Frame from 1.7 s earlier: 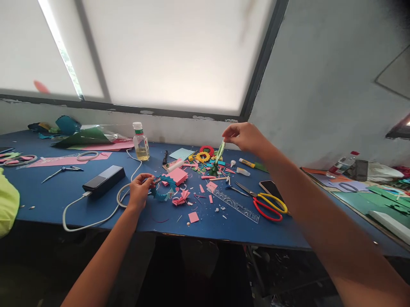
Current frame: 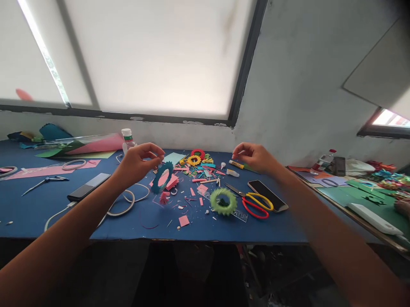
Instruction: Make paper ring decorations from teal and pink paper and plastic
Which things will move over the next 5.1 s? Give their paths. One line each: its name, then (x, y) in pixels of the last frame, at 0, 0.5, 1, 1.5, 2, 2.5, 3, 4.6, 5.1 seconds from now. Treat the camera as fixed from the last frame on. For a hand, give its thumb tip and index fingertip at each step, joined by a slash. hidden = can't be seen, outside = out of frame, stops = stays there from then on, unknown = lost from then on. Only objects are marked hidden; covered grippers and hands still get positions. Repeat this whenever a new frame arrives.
teal paper ring with pink tassel: (163, 177) (162, 183) (177, 171) (175, 180) stops
light green paper ring with dark green tassel: (223, 201) (225, 209) (232, 197) (206, 192) stops
yellow paper ring with yellow tassel: (194, 160) (194, 160) (194, 160) (194, 160) (194, 160) (200, 151) (209, 136) (202, 133) (202, 128)
left hand: (167, 159)/(164, 158) (163, 166)/(163, 164) (176, 154)/(175, 152) (176, 163)/(174, 162) (189, 155)/(187, 154) unknown
right hand: (233, 158)/(233, 157) (232, 207)/(235, 199) (240, 198)/(240, 194) (209, 188)/(207, 187) (213, 181)/(211, 183) (215, 182)/(213, 183) (218, 176)/(216, 175) unknown

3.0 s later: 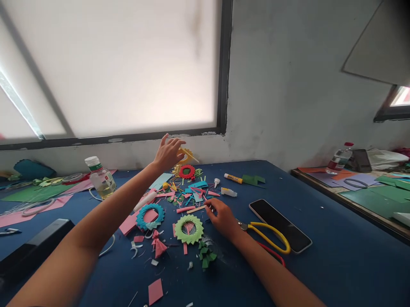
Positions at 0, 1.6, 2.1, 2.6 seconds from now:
yellow paper ring with yellow tassel: (186, 155) (170, 156) (164, 151) (163, 152)
left hand: (183, 153)/(185, 144) (168, 149)/(167, 144) (161, 144)/(164, 130) (158, 144)/(160, 132)

